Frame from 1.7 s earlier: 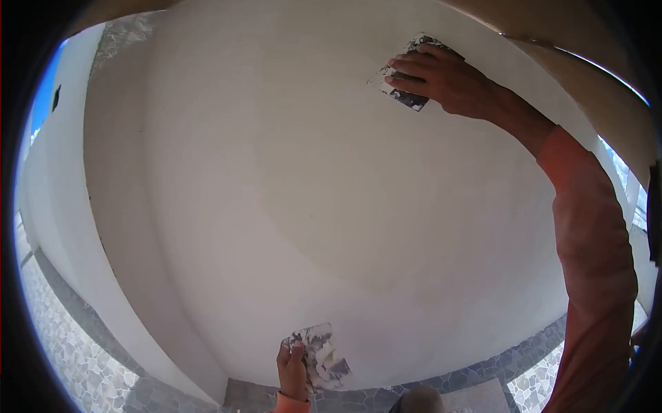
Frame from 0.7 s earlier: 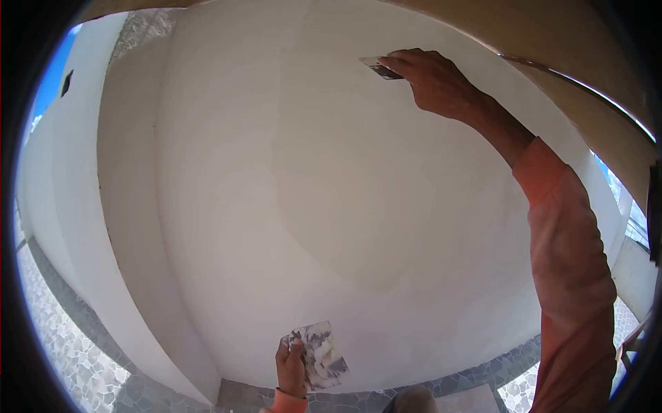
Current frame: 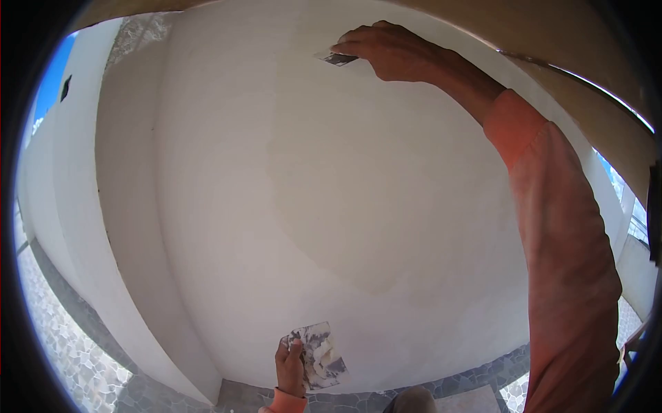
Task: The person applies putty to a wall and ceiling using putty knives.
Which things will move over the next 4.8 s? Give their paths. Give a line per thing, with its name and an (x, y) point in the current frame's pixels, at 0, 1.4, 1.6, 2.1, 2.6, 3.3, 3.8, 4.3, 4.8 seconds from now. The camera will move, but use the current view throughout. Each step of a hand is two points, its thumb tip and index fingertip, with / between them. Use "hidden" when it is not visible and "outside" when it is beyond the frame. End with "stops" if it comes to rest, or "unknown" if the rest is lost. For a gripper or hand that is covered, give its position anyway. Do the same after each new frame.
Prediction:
dark metal putty scraper: (339, 56) (391, 87) (342, 97) (326, 71) (390, 155) (405, 123) (341, 101) (396, 101) (357, 108)
right hand: (382, 52)/(343, 51) (402, 116)/(403, 105) (361, 123)/(363, 112) (365, 67)/(329, 67) (415, 154)/(382, 151) (417, 129)/(388, 127) (364, 104)/(327, 114) (431, 115)/(404, 102) (377, 131)/(378, 125)

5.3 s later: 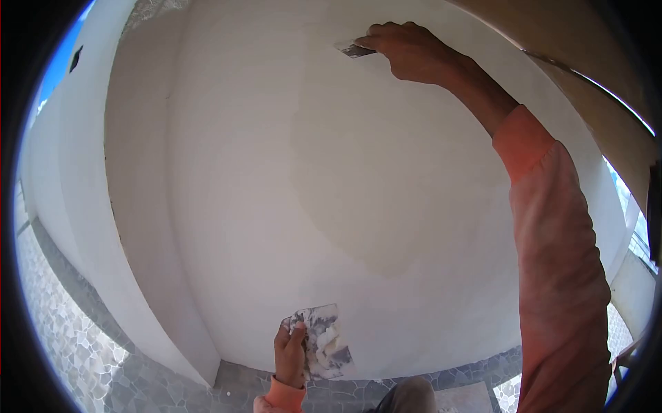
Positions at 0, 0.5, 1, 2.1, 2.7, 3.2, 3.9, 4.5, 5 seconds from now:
dark metal putty scraper: (358, 47) (402, 102) (378, 134) (379, 116) (383, 73) (388, 64) (421, 50) (393, 133) (415, 103)
right hand: (399, 50)/(367, 42) (430, 118)/(413, 100) (399, 142)/(384, 117) (409, 120)/(391, 107) (398, 78)/(362, 86) (419, 64)/(390, 60) (434, 76)/(430, 64) (417, 153)/(403, 131) (432, 121)/(422, 98)

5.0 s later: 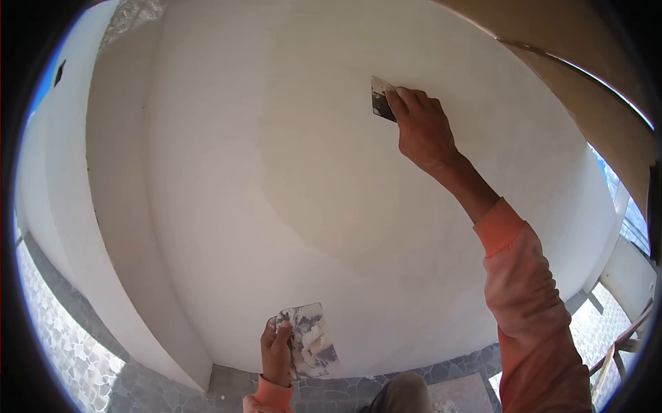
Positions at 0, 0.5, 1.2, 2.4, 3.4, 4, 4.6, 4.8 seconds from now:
dark metal putty scraper: (387, 100) (384, 47) (349, 52) (364, 350) (362, 318) (358, 324) stops
putty-covered metal scraper: (305, 340) (306, 341) (306, 340) (305, 340) (289, 340) (290, 341) (301, 339) (299, 340)
right hand: (405, 117)/(394, 95) (403, 70)/(401, 63) (373, 71)/(365, 61) (370, 352)/(367, 349) (368, 322)/(364, 321) (367, 330)/(361, 325) stops

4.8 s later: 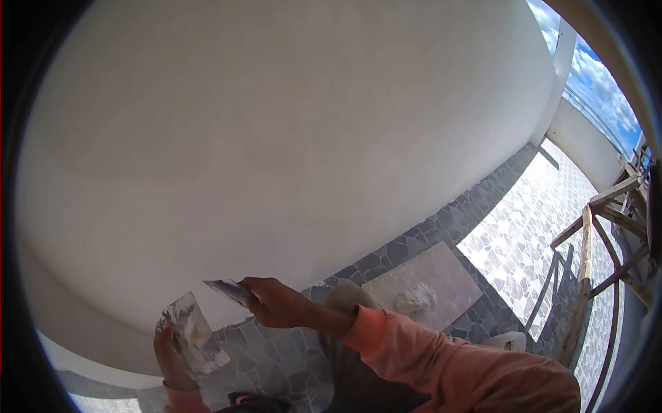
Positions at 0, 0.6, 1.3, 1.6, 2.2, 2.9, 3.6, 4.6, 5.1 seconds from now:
dark metal putty scraper: (231, 292) (230, 291) (232, 299) (220, 328) (232, 331) (235, 323) (235, 322) (232, 321) (242, 269)
putty-covered metal scraper: (193, 336) (194, 335) (196, 334) (197, 334) (166, 317) (196, 336) (210, 336) (209, 330) (212, 339)
left hand: (166, 322)/(176, 314) (167, 322)/(177, 314) (167, 320)/(175, 317) (169, 319)/(177, 317) (153, 330)/(145, 319) (195, 360)/(185, 340) (210, 356)/(206, 331) (202, 356)/(203, 326) (200, 346)/(192, 322)
right hand: (244, 299)/(239, 289) (246, 297)/(241, 287) (246, 307)/(237, 299) (238, 324)/(212, 320) (236, 320)/(242, 322) (243, 337)/(240, 313) (241, 312)/(236, 310) (241, 313)/(233, 308) (259, 273)/(245, 253)

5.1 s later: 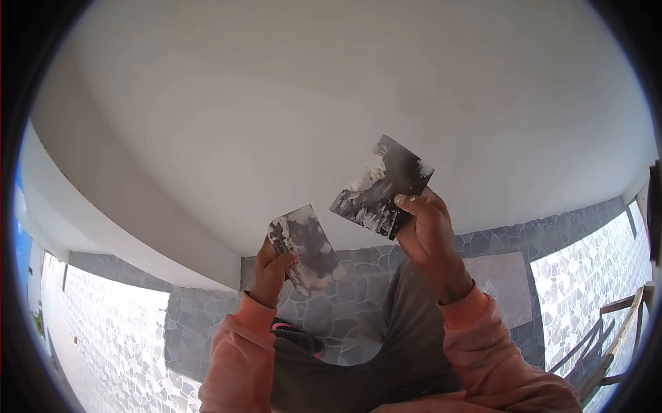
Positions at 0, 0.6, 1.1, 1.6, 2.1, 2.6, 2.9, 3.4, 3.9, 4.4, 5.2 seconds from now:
dark metal putty scraper: (383, 187) (315, 248) (325, 230) (352, 205) (352, 206) (352, 208) (351, 208) (352, 209) (348, 213) (339, 216) (347, 229)
putty-covered metal scraper: (305, 251) (294, 248) (292, 246) (278, 240) (281, 242) (282, 242) (282, 243) (281, 241) (282, 244) (280, 243) (287, 242)
left hand: (290, 253)/(291, 229) (272, 232)/(288, 225) (265, 228)/(276, 224) (253, 225)/(264, 222) (256, 225)/(268, 221) (256, 228)/(273, 217) (256, 226)/(270, 221) (256, 225)/(269, 221) (258, 223)/(274, 217) (260, 223)/(276, 216) (264, 224)/(275, 221)
right hand: (401, 194)/(389, 174) (341, 262)/(296, 250) (356, 235)/(315, 220) (362, 222)/(360, 222) (359, 207)/(365, 218) (357, 210)/(365, 219) (357, 211)/(355, 216) (357, 212)/(351, 214) (353, 216)/(358, 223) (352, 222)/(347, 210) (368, 242)/(350, 224)

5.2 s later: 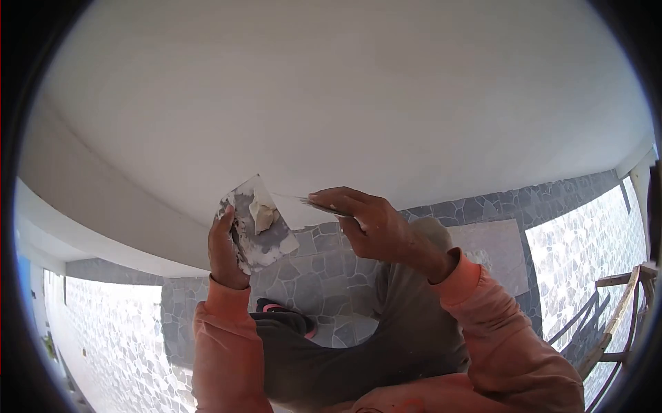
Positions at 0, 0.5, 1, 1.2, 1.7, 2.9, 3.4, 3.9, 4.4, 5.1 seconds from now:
dark metal putty scraper: (316, 205) (290, 232) (334, 217) (418, 192) (432, 215) (431, 204) (436, 190) (444, 171) (444, 209) (436, 199)
putty-covered metal scraper: (257, 224) (257, 220) (268, 200) (279, 199) (293, 205) (294, 207) (284, 214) (285, 213) (288, 212) (282, 215)
left hand: (229, 207)/(243, 201) (236, 205)/(248, 199) (241, 181)/(253, 175) (253, 178)/(268, 173) (276, 181)/(280, 179) (277, 179)/(283, 180) (273, 197)/(266, 187) (270, 198)/(267, 187) (270, 185)/(277, 184) (260, 189)/(266, 189)
right hand: (341, 218)/(318, 199) (319, 239)/(284, 235) (370, 214)/(342, 208) (435, 200)/(425, 194) (440, 215)/(439, 213) (430, 208)/(434, 205) (440, 188)/(441, 185) (453, 164)/(451, 163) (452, 207)/(451, 205) (439, 198)/(439, 196)

